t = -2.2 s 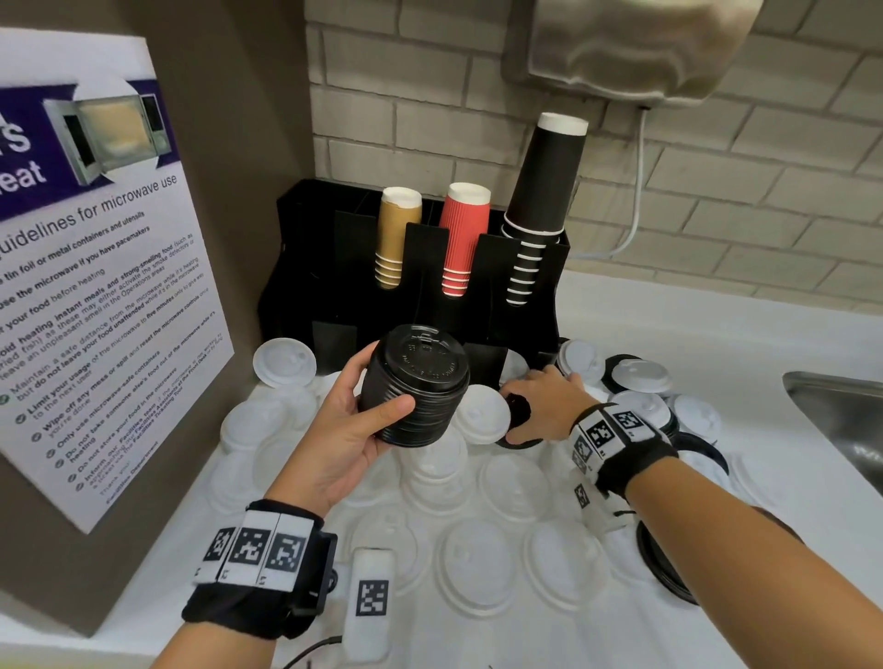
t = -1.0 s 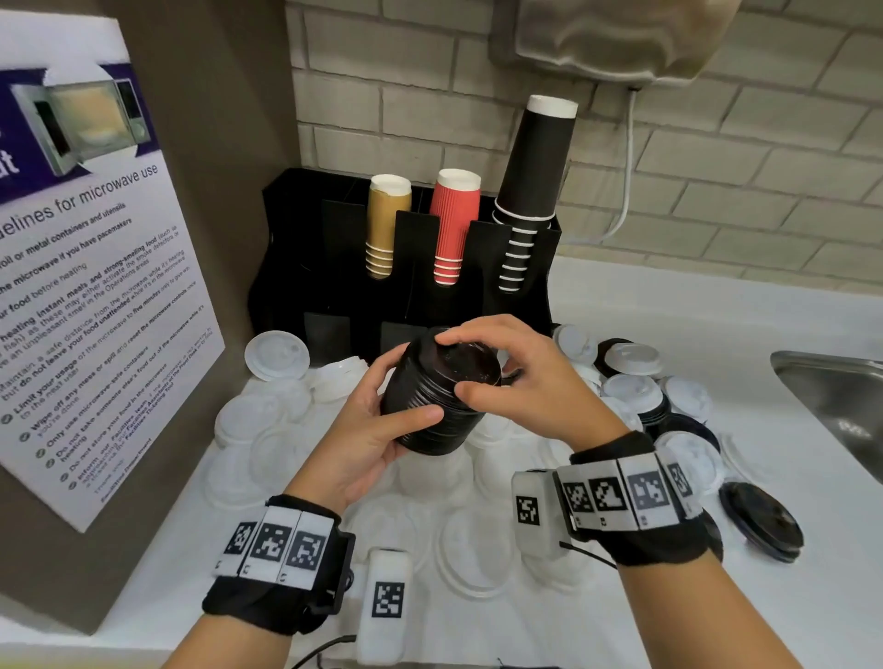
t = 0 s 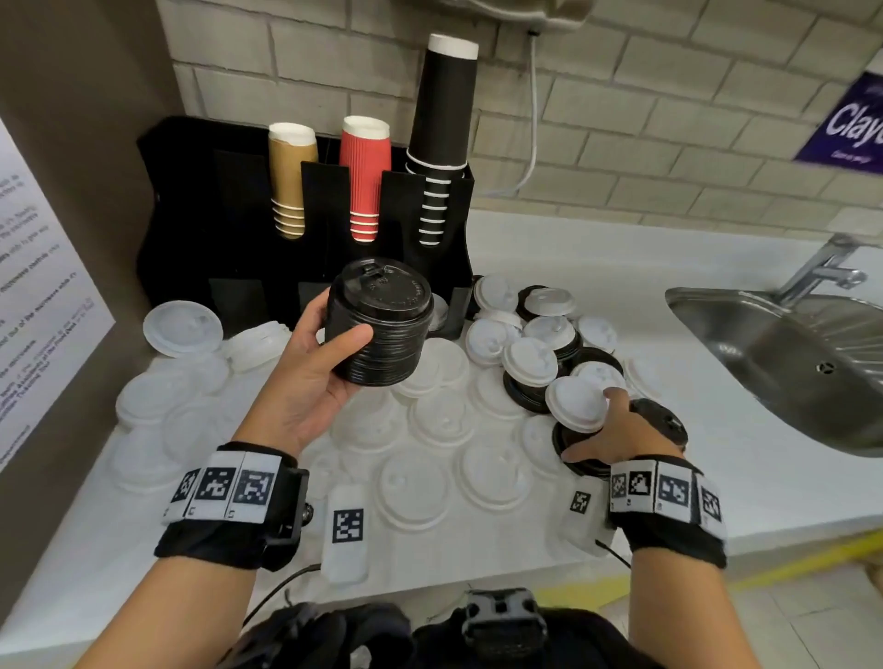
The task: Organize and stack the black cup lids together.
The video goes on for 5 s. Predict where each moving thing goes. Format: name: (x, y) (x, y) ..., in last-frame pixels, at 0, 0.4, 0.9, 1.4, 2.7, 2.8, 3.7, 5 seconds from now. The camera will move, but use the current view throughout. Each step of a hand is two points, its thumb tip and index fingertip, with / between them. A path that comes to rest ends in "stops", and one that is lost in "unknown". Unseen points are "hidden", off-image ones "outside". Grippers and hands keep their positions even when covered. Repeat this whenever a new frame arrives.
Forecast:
stack of black lids: (378, 323) (381, 323) (358, 321) (317, 329) (188, 203) (181, 201) (299, 276) (397, 307)
black cup lid: (382, 287) (387, 287) (355, 277) (202, 341) (195, 356) (192, 357) (330, 190) (408, 265)
black cup lid: (579, 450) (543, 421) (433, 314) (340, 286) (58, 121) (42, 116) (253, 211) hidden
left hand: (364, 331)/(359, 285) (367, 332)/(360, 285) (348, 337)/(342, 291) (324, 335)/(302, 279) (172, 199)/(154, 165) (170, 197)/(148, 162) (290, 280)/(272, 236) (401, 316)/(373, 269)
right hand: (566, 460)/(612, 394) (534, 435)/(558, 346) (439, 334)/(452, 275) (365, 308)/(381, 246) (192, 361)/(163, 346) (186, 357)/(169, 326) (354, 218)/(356, 201) (416, 280)/(402, 245)

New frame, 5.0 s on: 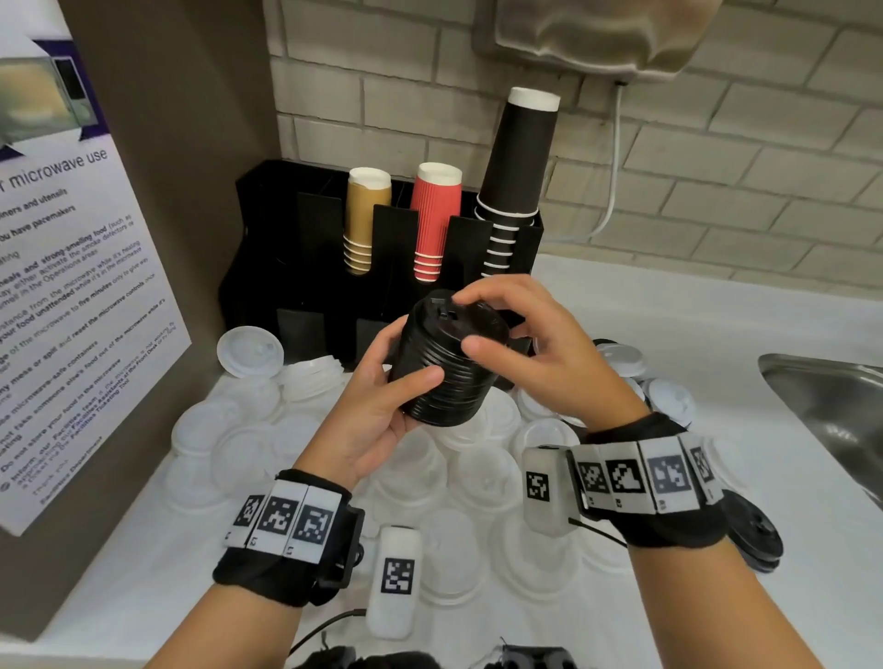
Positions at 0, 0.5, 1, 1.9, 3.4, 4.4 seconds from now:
stack of black lids: (447, 361) (442, 368) (447, 376) (450, 393) (449, 365) (480, 373)
black cup lid: (462, 321) (450, 332) (457, 339) hidden hidden hidden
black cup lid: hidden (599, 452) (587, 447) (467, 351) (463, 332) hidden
black cup lid: hidden hidden hidden hidden (621, 389) (501, 333)
left hand: (449, 375)/(428, 318) (416, 362)/(418, 329) (422, 365)/(424, 334) (432, 376)/(431, 344) (423, 352)/(429, 326) (460, 358)/(458, 335)
right hand: (468, 338)/(458, 301) (609, 446)/(627, 434) (573, 479)/(577, 406) (464, 368)/(450, 312) (659, 372)/(649, 340) (503, 356)/(499, 312)

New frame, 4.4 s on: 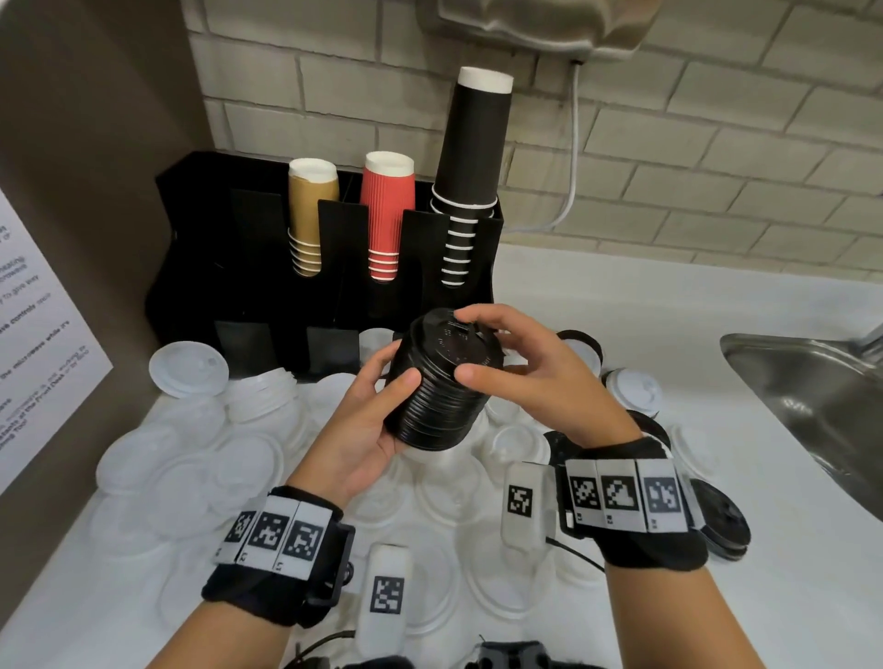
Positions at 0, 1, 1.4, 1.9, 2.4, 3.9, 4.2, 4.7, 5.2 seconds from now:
stack of black lids: (440, 382) (427, 363) (426, 365) (430, 379) (401, 357) (381, 362) (381, 362) (375, 362) (406, 356)
black cup lid: (457, 342) (430, 318) (423, 315) hidden hidden hidden hidden hidden hidden
black cup lid: hidden (574, 410) (467, 300) (435, 321) (399, 307) (381, 311) (381, 311) (372, 314) (372, 304)
black cup lid: hidden hidden hidden hidden hidden (525, 393) (510, 386) (518, 364) (466, 301)
left hand: (415, 370)/(415, 341) (409, 370)/(406, 328) (400, 369)/(414, 330) (413, 399)/(423, 336) (386, 394)/(389, 325) (367, 389)/(361, 330) (367, 391)/(359, 329) (369, 391)/(350, 328) (414, 381)/(400, 333)
right hand: (459, 368)/(455, 318) (578, 427)/(561, 376) (476, 311)/(475, 256) (436, 330)/(420, 297) (520, 315)/(513, 310) (521, 375)/(543, 379) (508, 408)/(525, 352) (511, 377)/(504, 345) (477, 317)/(476, 273)

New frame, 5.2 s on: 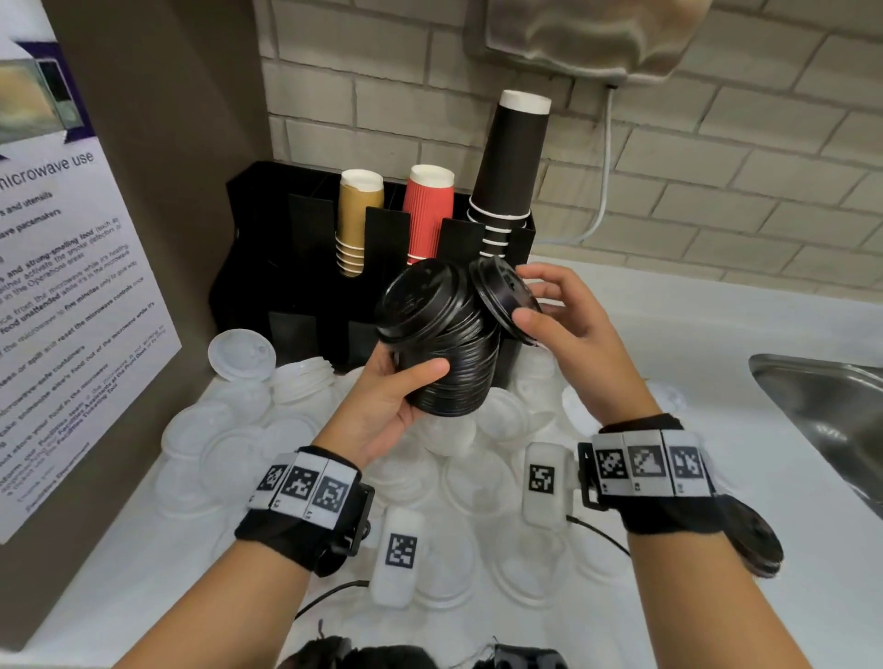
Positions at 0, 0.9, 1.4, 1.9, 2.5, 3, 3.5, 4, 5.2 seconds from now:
stack of black lids: (444, 348) (441, 360) (433, 349) (359, 312) (319, 301) (388, 343) (432, 361) (443, 361) (467, 352)
black cup lid: (418, 297) (352, 434) (352, 434) (352, 434) (340, 429) (427, 278) (433, 307) (448, 303) (495, 310)
black cup lid: (504, 297) (448, 310) (442, 298) (363, 264) (318, 252) hidden hidden hidden hidden
black cup lid: (749, 535) (749, 535) (749, 535) (749, 535) (749, 535) (749, 535) (749, 535) (749, 535) (725, 510)
left hand: (452, 369)/(439, 327) (452, 383)/(436, 328) (423, 363)/(417, 319) (349, 324)/(336, 286) (308, 317)/(298, 278) (393, 356)/(375, 315) (421, 381)/(416, 340) (429, 380)/(428, 331) (457, 370)/(454, 330)
right hand: (513, 311)/(513, 273) (440, 337)/(431, 298) (448, 318)/(438, 283) (398, 366)/(392, 344) (367, 454)/(349, 428) (459, 236)/(437, 200) (433, 285)/(421, 264) (441, 349)/(434, 288) (716, 504)/(727, 488)

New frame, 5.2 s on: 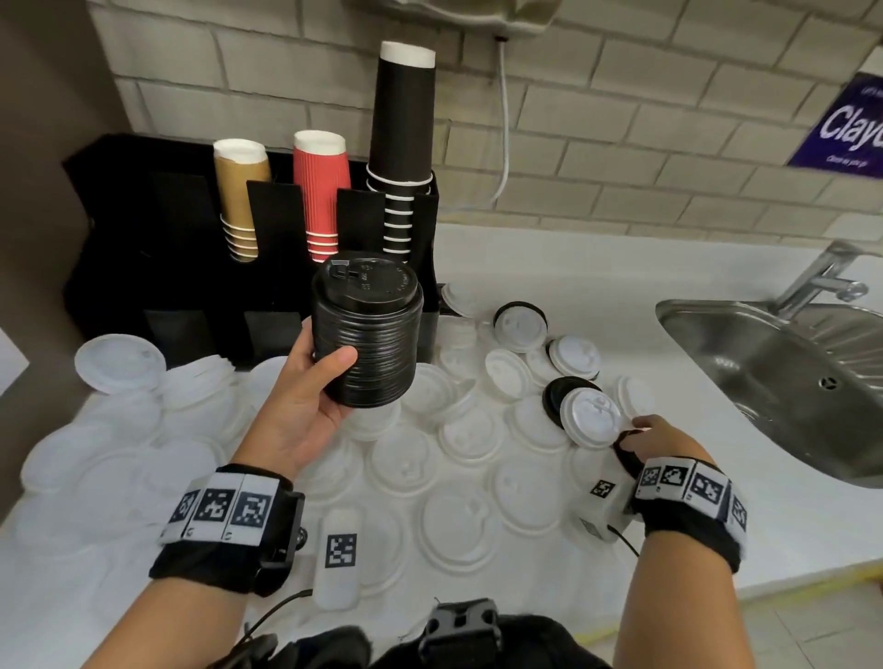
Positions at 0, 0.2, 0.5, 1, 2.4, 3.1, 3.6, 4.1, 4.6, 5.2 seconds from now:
stack of black lids: (366, 331) (370, 329) (384, 335) (390, 354) (322, 337) (340, 337) (329, 317) (303, 308) (309, 307) (340, 317)
black cup lid: (367, 281) (371, 279) (389, 288) hidden hidden hidden hidden hidden hidden hidden
black cup lid: (631, 450) (640, 425) (533, 311) (409, 298) (306, 285) hidden hidden hidden hidden hidden
black cup lid: (564, 397) (564, 397) (564, 397) hidden (538, 349) (312, 277) (316, 259) (299, 253) (307, 253) (335, 262)
black cup lid: (520, 317) (520, 317) (520, 317) (520, 317) (520, 317) hidden hidden (502, 318) (506, 294) (386, 253)
left hand: (354, 351)/(352, 309) (361, 347)/(354, 307) (385, 355)/(366, 309) (382, 371)/(369, 322) (299, 356)/(301, 313) (313, 356)/(316, 309) (313, 340)/(308, 296) (286, 331)/(283, 292) (291, 328)/(286, 290) (334, 336)/(316, 297)
right hand: (627, 444)/(637, 428) (635, 410)/(659, 399) (529, 293)/(527, 274) (397, 317)/(382, 288) (524, 344)/(555, 315) (337, 289)/(305, 246) (362, 235)/(352, 190) (494, 309)/(508, 311) (493, 288)/(515, 271) (388, 271)/(382, 211)

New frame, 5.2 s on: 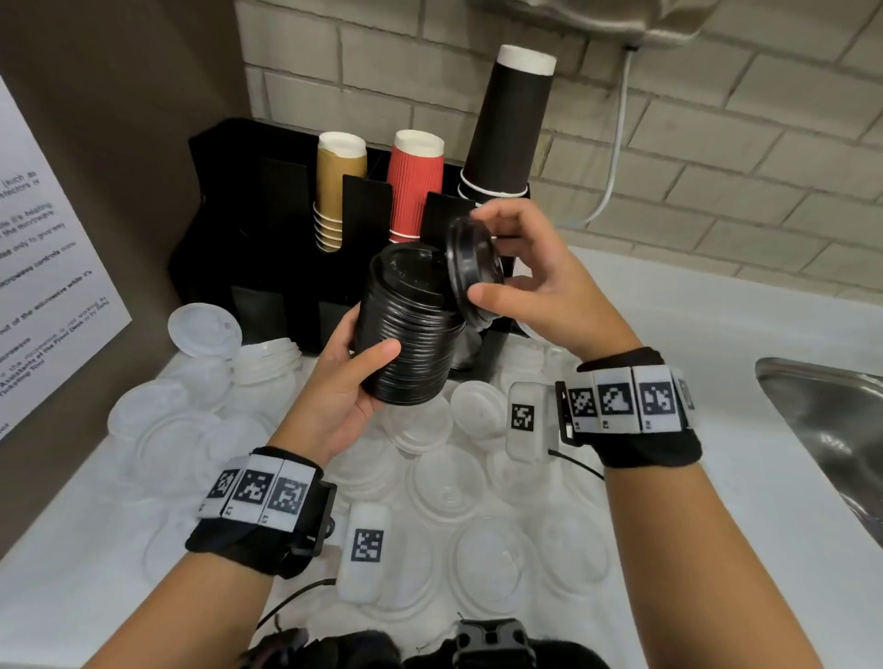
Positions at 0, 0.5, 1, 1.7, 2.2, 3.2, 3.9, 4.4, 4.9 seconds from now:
stack of black lids: (410, 326) (428, 334) (432, 329) (396, 310) (364, 305) (421, 339) (434, 350) (415, 338) (419, 335)
black cup lid: (472, 272) (453, 272) (444, 274) (408, 258) (375, 254) (423, 283) hidden hidden hidden
black cup lid: hidden hidden hidden hidden hidden (474, 296) (457, 295) (429, 280) (432, 278)
white cup lid: hidden hidden hidden hidden hidden (654, 411) (654, 411) (638, 385) (630, 371)
left hand: (401, 345)/(390, 300) (410, 354)/(407, 301) (411, 350)/(407, 301) (373, 333)/(370, 287) (341, 328)/(338, 280) (413, 359)/(402, 310) (417, 373)/(415, 319) (394, 364)/(390, 316) (396, 361)/(394, 314)
right hand: (469, 290)/(474, 225) (438, 280)/(415, 239) (449, 262)/(448, 221) (511, 325)/(508, 305) (516, 343)/(514, 306) (463, 316)/(496, 269) (441, 316)/(443, 279) (621, 362)/(646, 353) (607, 350)/(619, 351)

